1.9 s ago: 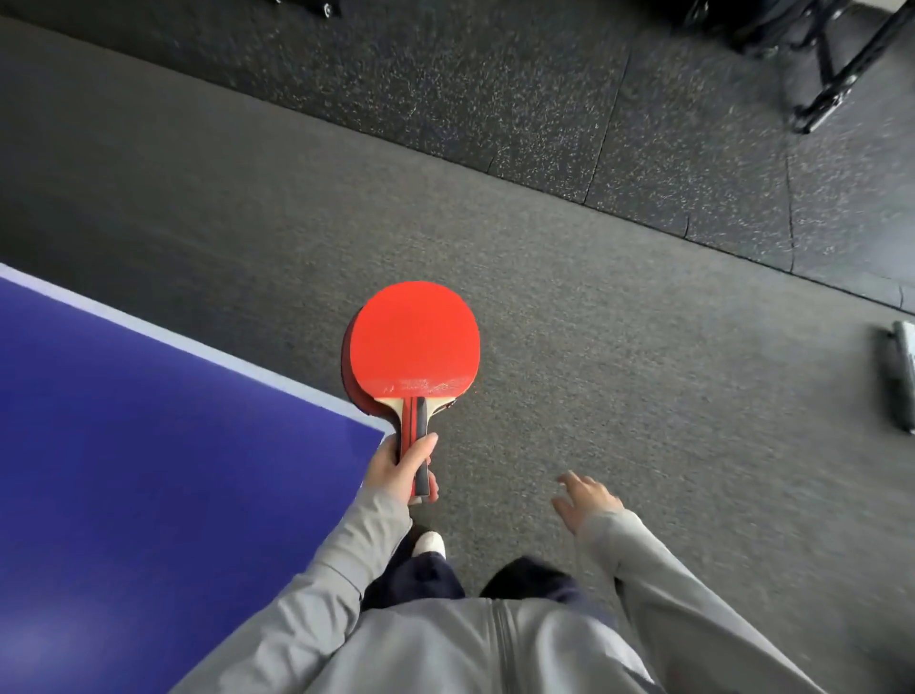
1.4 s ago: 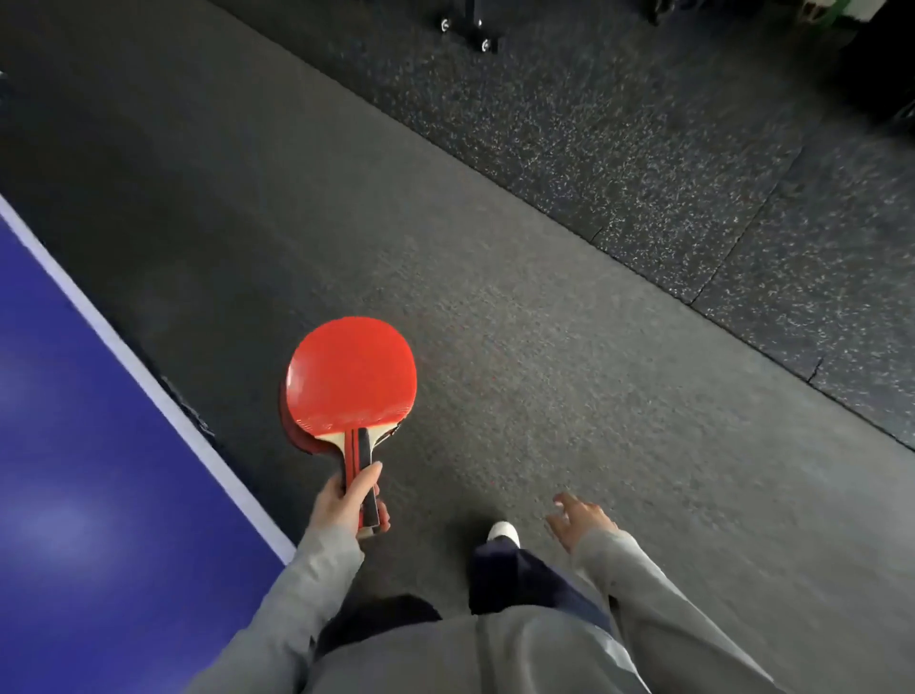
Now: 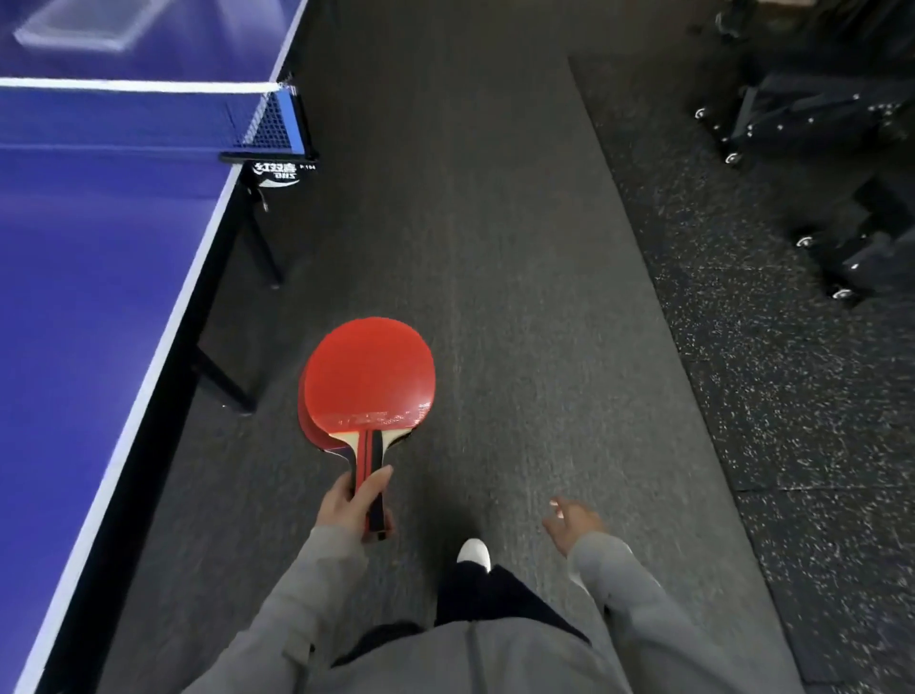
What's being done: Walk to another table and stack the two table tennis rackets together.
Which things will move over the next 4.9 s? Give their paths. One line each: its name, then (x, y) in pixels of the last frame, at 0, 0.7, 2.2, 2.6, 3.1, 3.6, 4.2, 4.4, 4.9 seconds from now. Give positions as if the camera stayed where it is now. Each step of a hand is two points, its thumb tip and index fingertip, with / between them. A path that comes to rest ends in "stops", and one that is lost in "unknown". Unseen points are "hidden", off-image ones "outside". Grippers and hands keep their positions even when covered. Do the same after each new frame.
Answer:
stacked pair of red table tennis rackets: (367, 399) (411, 189) (270, 26) (207, 47) (160, 81) (156, 105) (160, 118) stops
left hand: (387, 473)/(379, 490) (430, 224)/(425, 235) (306, 32)/(311, 40) (246, 46)/(255, 49) (198, 78)/(207, 80) (194, 100)/(203, 107) (198, 111)/(196, 125) (197, 111)/(199, 125) (206, 96)/(190, 120)
right hand: (546, 516)/(549, 500) (539, 287)/(542, 289) (382, 67)/(382, 73) (309, 47)/(302, 50) (241, 51)/(229, 53) (223, 77)/(208, 73) (229, 81)/(208, 73) (229, 82)/(208, 73) (239, 62)/(220, 54)

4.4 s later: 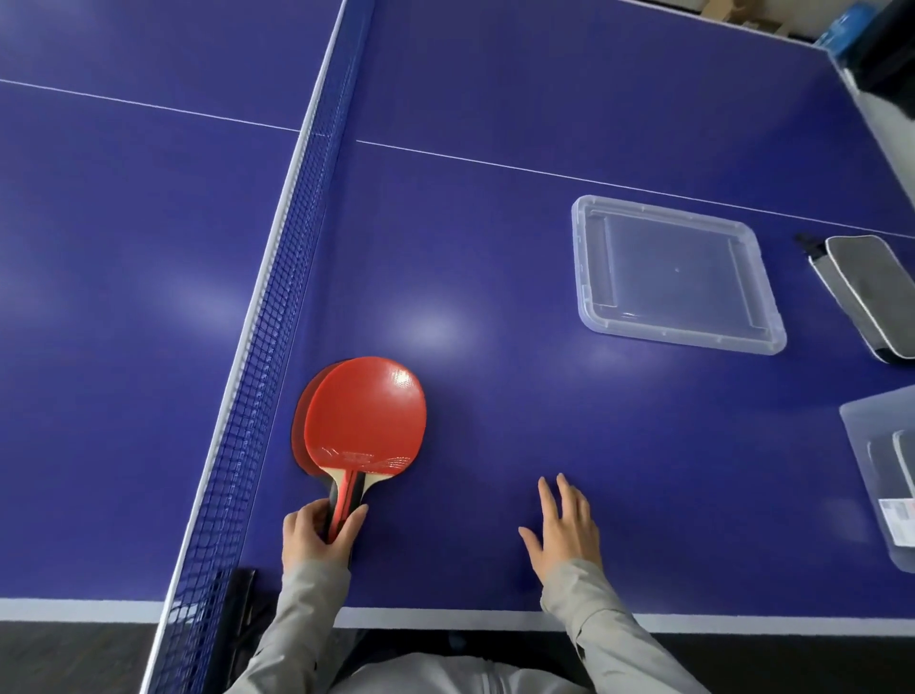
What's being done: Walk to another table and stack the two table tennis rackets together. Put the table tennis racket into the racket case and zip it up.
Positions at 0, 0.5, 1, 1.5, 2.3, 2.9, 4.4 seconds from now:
grey zippered racket case with white piping: (869, 296) (869, 296) (869, 296) (869, 296) (869, 296) (869, 296) (749, 452)
left hand: (364, 508)/(342, 510) (382, 530)/(318, 507) (810, 688)/(668, 521) outside outside outside (909, 526)/(869, 513)
right hand: (521, 520)/(544, 472) (566, 544)/(588, 496) outside/(888, 663) outside outside outside outside

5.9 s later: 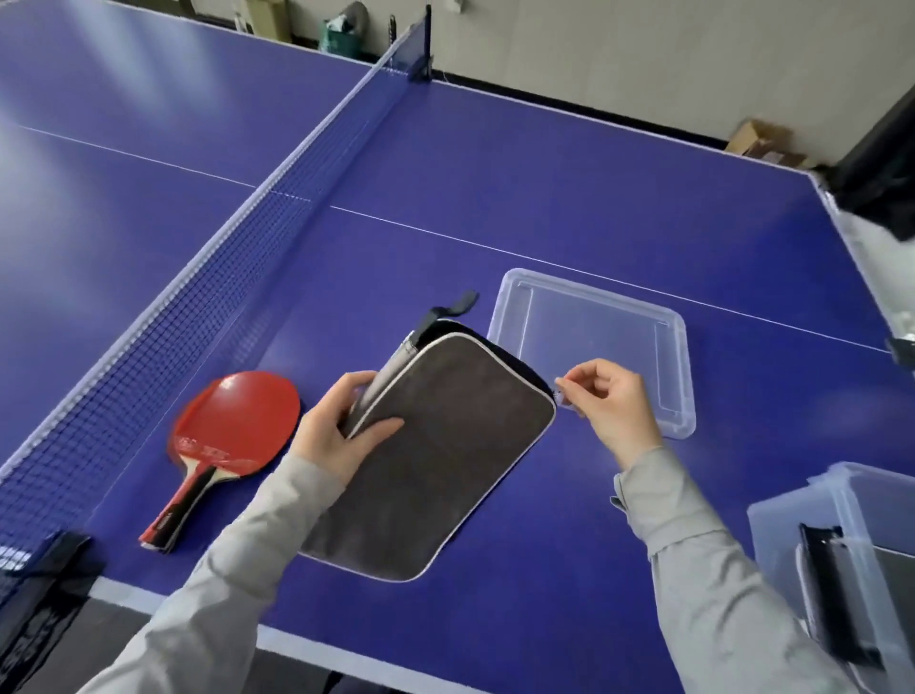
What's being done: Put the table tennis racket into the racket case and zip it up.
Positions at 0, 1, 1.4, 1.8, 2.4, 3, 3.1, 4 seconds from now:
grey zippered racket case with white piping: (425, 455) (385, 381) (390, 372) (395, 380) (468, 465) (463, 497) (455, 517) (436, 521)
left hand: (407, 428)/(390, 387) (319, 345)/(303, 353) (339, 356)/(316, 365) (341, 364)/(318, 377) (455, 438)/(415, 403) (359, 479)/(355, 447) (333, 499)/(331, 463) (319, 503)/(297, 465)
right hand: (556, 382)/(563, 386) (469, 477)/(469, 486) (412, 502)/(414, 512) (429, 491)/(430, 500) (530, 463)/(513, 454) (566, 539)/(578, 507) (573, 554)/(579, 523) (547, 580)/(576, 543)

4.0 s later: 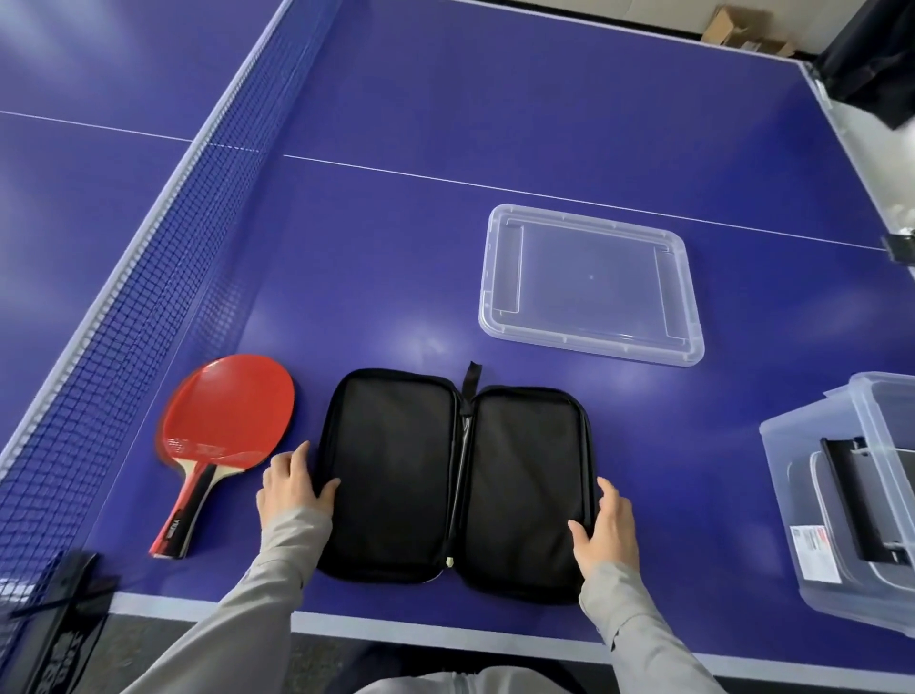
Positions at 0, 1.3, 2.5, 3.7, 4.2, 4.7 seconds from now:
stacked pair of red table tennis rackets: (220, 434) (220, 420) (542, 464) (548, 479) (548, 479) hidden
grey zippered racket case with white piping: (457, 484) (451, 482) (451, 482) (452, 483) (526, 489) (537, 487)
left hand: (334, 484)/(302, 449) (217, 490)/(202, 500) (531, 529)/(510, 521) (337, 534)/(313, 529) (521, 577)/(514, 523) (614, 610)/(606, 571)
right hand: (575, 524)/(600, 484) (569, 556)/(596, 508) (573, 551)/(592, 504) (572, 551)/(596, 505) (574, 550)/(595, 504) (587, 488)/(598, 487)

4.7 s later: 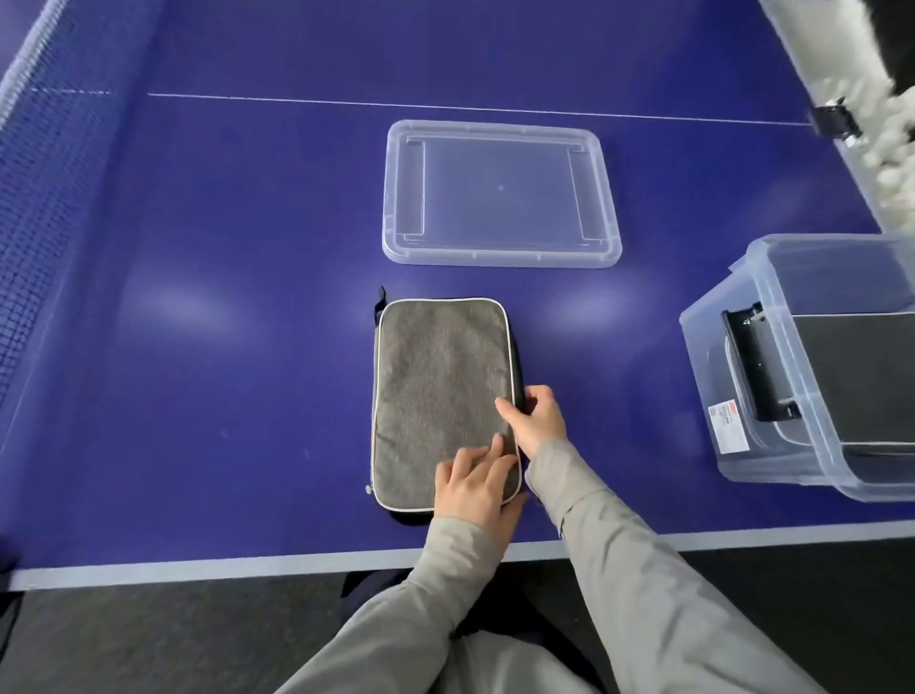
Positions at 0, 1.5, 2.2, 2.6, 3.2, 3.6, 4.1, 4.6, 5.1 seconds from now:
grey zippered racket case with white piping: (445, 403) (450, 376) (413, 347) (406, 360) (416, 362) (420, 385) (427, 389) (405, 403) (355, 399)
left hand: (525, 507)/(514, 472) (413, 359)/(364, 352) (391, 343)/(329, 366) (383, 356)/(325, 379) (377, 363)/(324, 374) (369, 380)/(325, 366) (369, 391)/(334, 332) (360, 412)/(329, 315) (347, 403)/(343, 294)
right hand: (497, 398)/(512, 396) (531, 407)/(550, 381) (461, 463)/(474, 462) (475, 481)/(483, 480) (542, 436)/(550, 437) (570, 392)/(573, 395) (544, 373)/(541, 371) (540, 305)/(542, 302) (483, 262)/(481, 256)

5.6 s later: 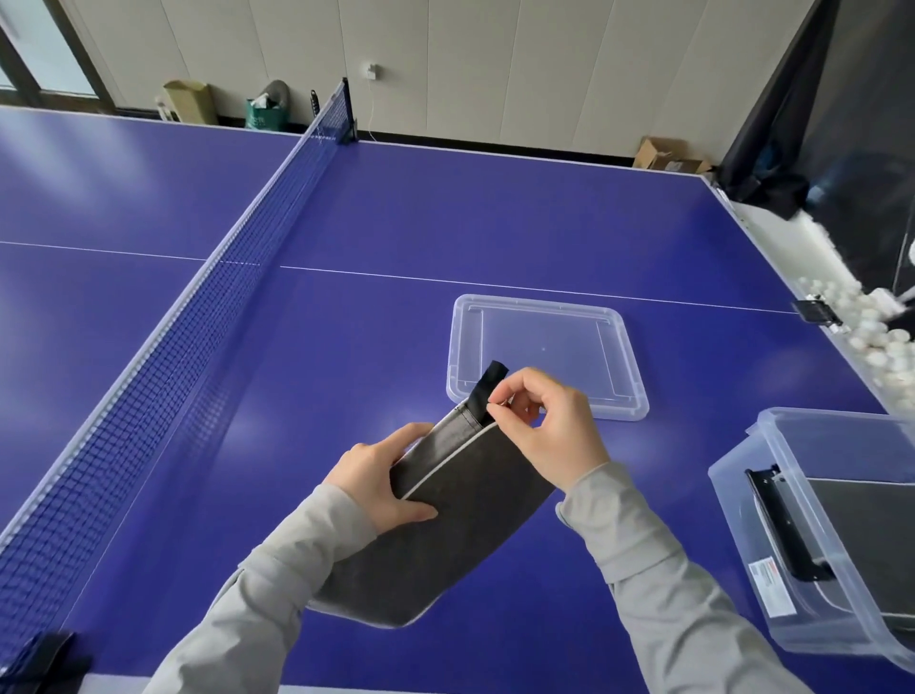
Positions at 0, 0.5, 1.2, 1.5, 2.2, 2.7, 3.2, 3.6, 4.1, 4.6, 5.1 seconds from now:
grey zippered racket case with white piping: (436, 512) (404, 459) (492, 453) (587, 509) outside outside outside outside outside outside outside
left hand: (440, 511)/(440, 432) (376, 453)/(340, 426) (438, 471)/(433, 463) (420, 421)/(436, 424) outside/(810, 606) outside/(899, 541) outside/(881, 482) (912, 551)/(838, 505) (870, 565)/(787, 514) (885, 566)/(800, 517) outside/(844, 481)
right hand: (494, 406)/(494, 405) (499, 469)/(530, 437) (561, 505)/(594, 494) (700, 575)/(716, 545) outside outside outside outside outside outside outside

